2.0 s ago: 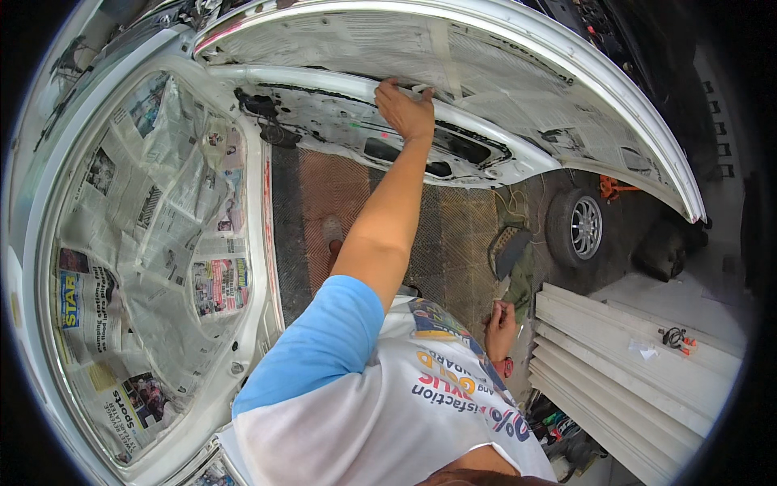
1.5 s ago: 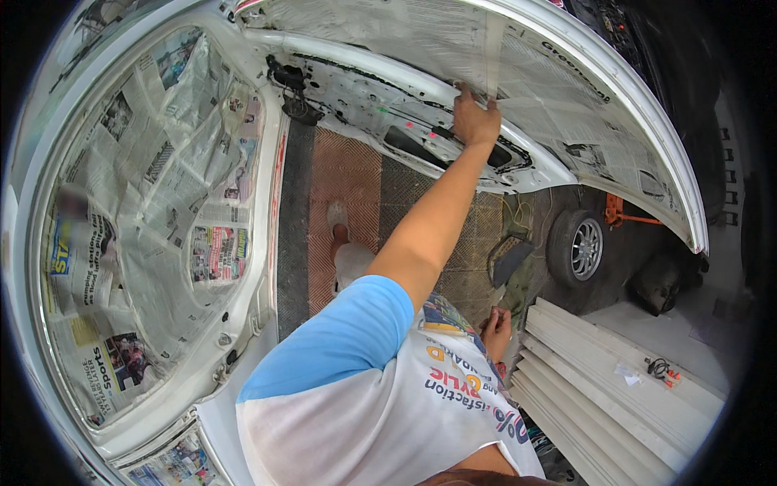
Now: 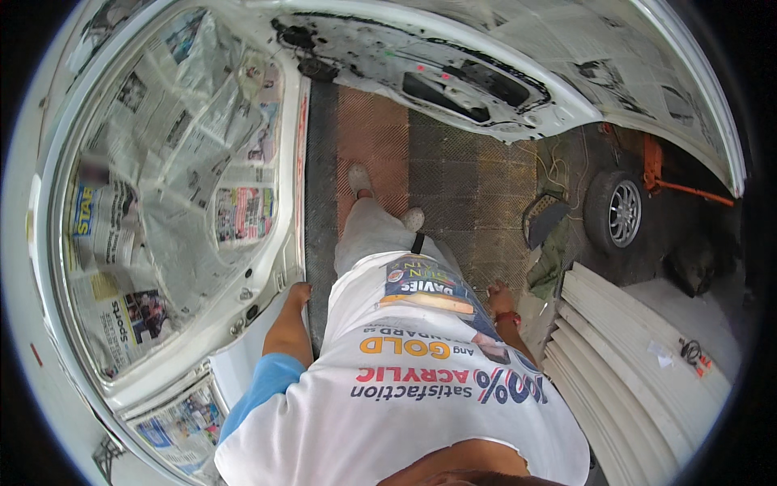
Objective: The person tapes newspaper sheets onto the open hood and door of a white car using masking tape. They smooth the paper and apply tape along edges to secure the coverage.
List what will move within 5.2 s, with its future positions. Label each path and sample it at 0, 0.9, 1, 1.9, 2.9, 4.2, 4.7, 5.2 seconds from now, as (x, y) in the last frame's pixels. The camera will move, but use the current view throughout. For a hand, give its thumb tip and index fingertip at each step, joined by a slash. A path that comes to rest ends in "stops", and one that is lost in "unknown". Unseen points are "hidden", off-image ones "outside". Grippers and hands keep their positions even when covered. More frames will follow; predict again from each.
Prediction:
masking tape roll: (492, 293) (462, 266) (451, 267) (422, 254) (470, 180) (403, 236) (230, 274) (316, 211)
small folded newspaper piece: hidden hidden hidden hidden hidden (135, 464) (160, 369) (260, 227)
left hand: (313, 283)/(313, 285) (310, 249)/(309, 238) (301, 251)/(299, 238) (170, 427)/(157, 433) (127, 361)/(110, 361) (117, 440)/(113, 438) (155, 389)/(144, 390) (236, 250)/(250, 229)
right hand: (489, 284)/(496, 279) (461, 275)/(463, 251) (450, 276)/(452, 252) (419, 264)/(420, 239) (465, 189)/(461, 175) (398, 245)/(401, 227) (243, 320)/(219, 280) (321, 237)/(312, 224)

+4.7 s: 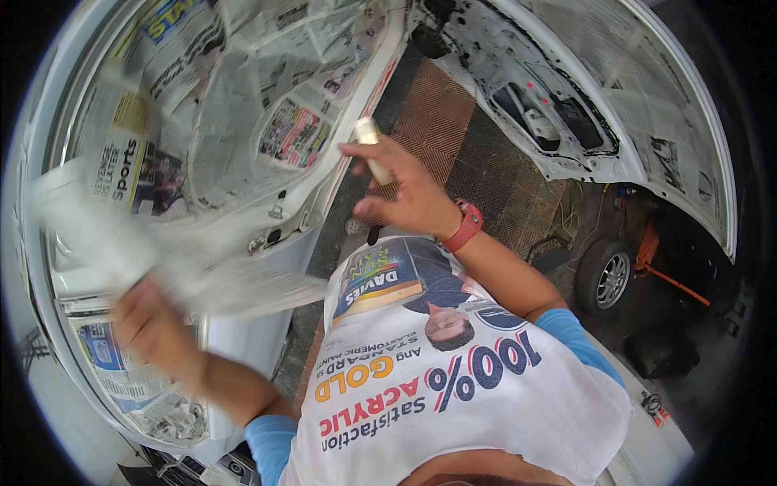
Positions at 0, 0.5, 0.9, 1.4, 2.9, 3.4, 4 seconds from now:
masking tape roll: (373, 149) (456, 143) (458, 167) (455, 153) (243, 312) (218, 418) (230, 414)
small folded newspaper piece: (158, 249) (394, 129) (430, 136) (416, 136) (552, 300) (323, 454) (319, 449)
left hand: (138, 276)/(117, 273) (364, 136)/(371, 128) (446, 176)/(428, 135) (421, 172)/(406, 165) (516, 328)/(518, 315) (224, 437)/(208, 428) (209, 425)/(206, 425)
right hand: (354, 211)/(347, 152) (449, 168)/(443, 154) (443, 127)/(432, 133) (445, 114)/(430, 120) (280, 315)/(226, 325) (233, 424)/(198, 409) (226, 416)/(220, 408)

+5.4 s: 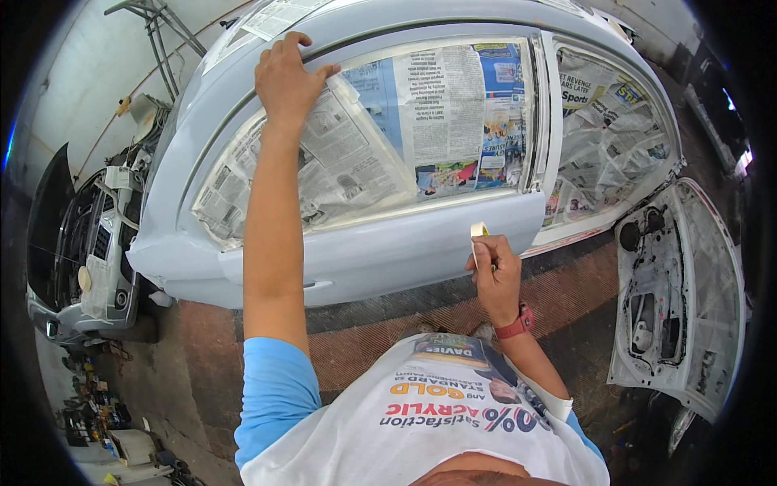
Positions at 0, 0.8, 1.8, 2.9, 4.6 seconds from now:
masking tape roll: (480, 239) (484, 249) (595, 278) (634, 297) (620, 332)
small folded newspaper piece: (546, 399) (536, 409) (619, 410) (644, 411) (621, 415)
left hand: (334, 65)/(308, 47) (380, 112)/(356, 70) (522, 63)/(492, 38) (488, 81)/(489, 33) (696, 140)/(703, 124)
right hand: (478, 245)/(473, 241) (476, 254)/(475, 252) (597, 276)/(590, 277) (638, 294)/(630, 295) (619, 329)/(623, 329)

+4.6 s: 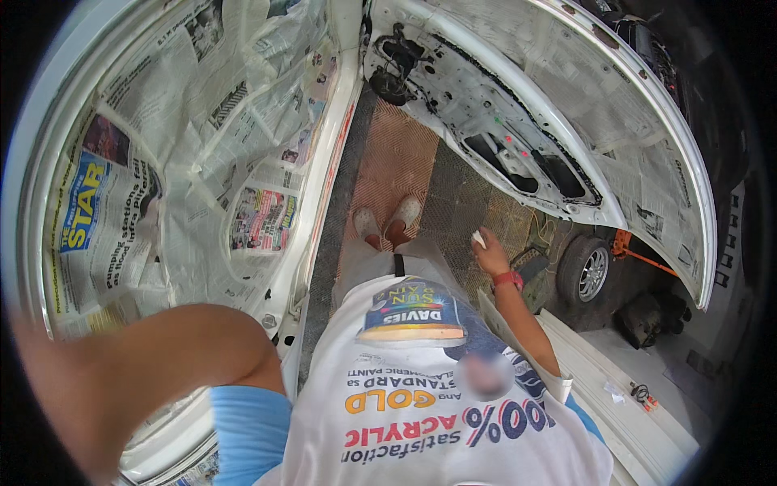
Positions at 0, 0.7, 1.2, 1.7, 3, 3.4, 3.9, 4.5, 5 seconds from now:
masking tape roll: (478, 239) (475, 196) (529, 223) hidden hidden hidden hidden hidden hidden
white car front door: (546, 122) (546, 122) (546, 122) (546, 122) (579, 173) (565, 258) (498, 367) (359, 389) (266, 272)
small folded newspaper piece: (534, 358) (557, 289) (472, 213) (498, 277) (526, 338) (530, 333) (534, 324) (504, 340) (503, 361)
right hand: (473, 242)/(481, 226) (468, 199)/(462, 191) (497, 245)/(509, 232) (502, 317)/(504, 319) (524, 349)/(525, 350) (527, 345)/(531, 346) (530, 334)/(535, 331) (506, 354)/(514, 351) (502, 374)/(505, 373)

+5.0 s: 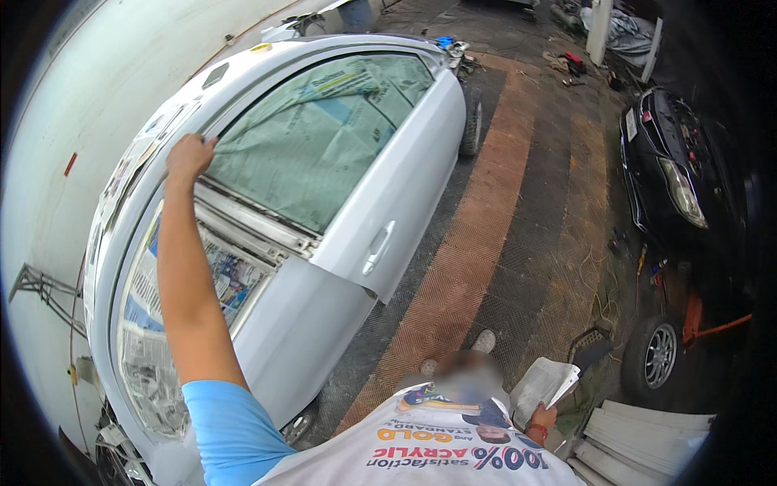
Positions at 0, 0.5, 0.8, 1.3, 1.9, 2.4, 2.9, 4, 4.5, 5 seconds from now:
masking tape roll: hidden hidden hidden (454, 70) (142, 66) (138, 121) (63, 166) (467, 246) (406, 278) (366, 330)
small folded newspaper piece: (544, 388) (566, 360) (558, 267) (435, 62) (115, 93) (120, 155) hidden hidden hidden hidden
large newspaper sheet with color photos: (136, 158) (136, 158) (136, 158) (136, 158) (136, 171) (68, 244) (50, 287) (405, 307) (353, 402) (324, 403)
left hand: (215, 140)/(201, 143) (216, 152)/(190, 147) (443, 255)/(426, 239) (213, 201)/(189, 189) (124, 218)/(117, 209) (50, 296)/(46, 315) (36, 311)/(39, 316) (467, 350)/(467, 334) outside outside
right hand: (542, 402)/(547, 407) (564, 364)/(570, 367) (548, 268)/(551, 268) (450, 97)/(434, 83) (147, 87)/(146, 90) (141, 140)/(137, 142) (75, 225)/(51, 197) (450, 276)/(446, 241) (392, 298)/(379, 265) (356, 358)/(341, 342)

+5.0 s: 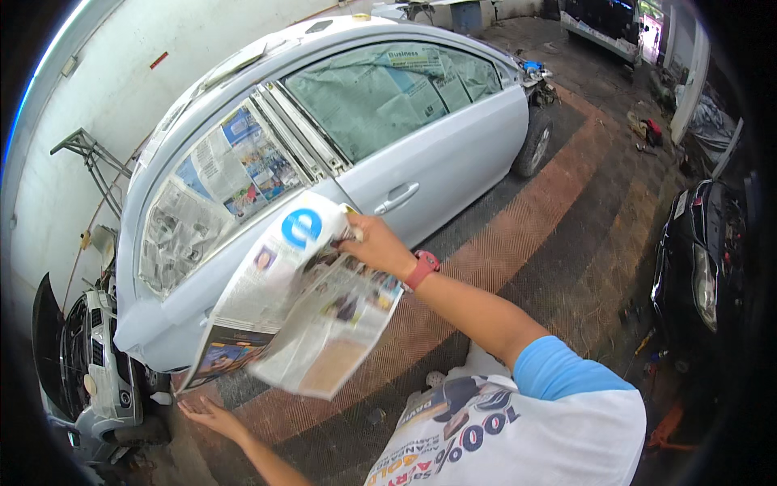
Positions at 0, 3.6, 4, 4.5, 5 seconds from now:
large newspaper sheet with color photos: (297, 304) (401, 84) (419, 60) (428, 64) (401, 94)
left hand: (199, 392)/(177, 397) (400, 138)/(419, 118) (414, 149)/(417, 133) (396, 158)/(395, 142) (447, 134)/(447, 117)

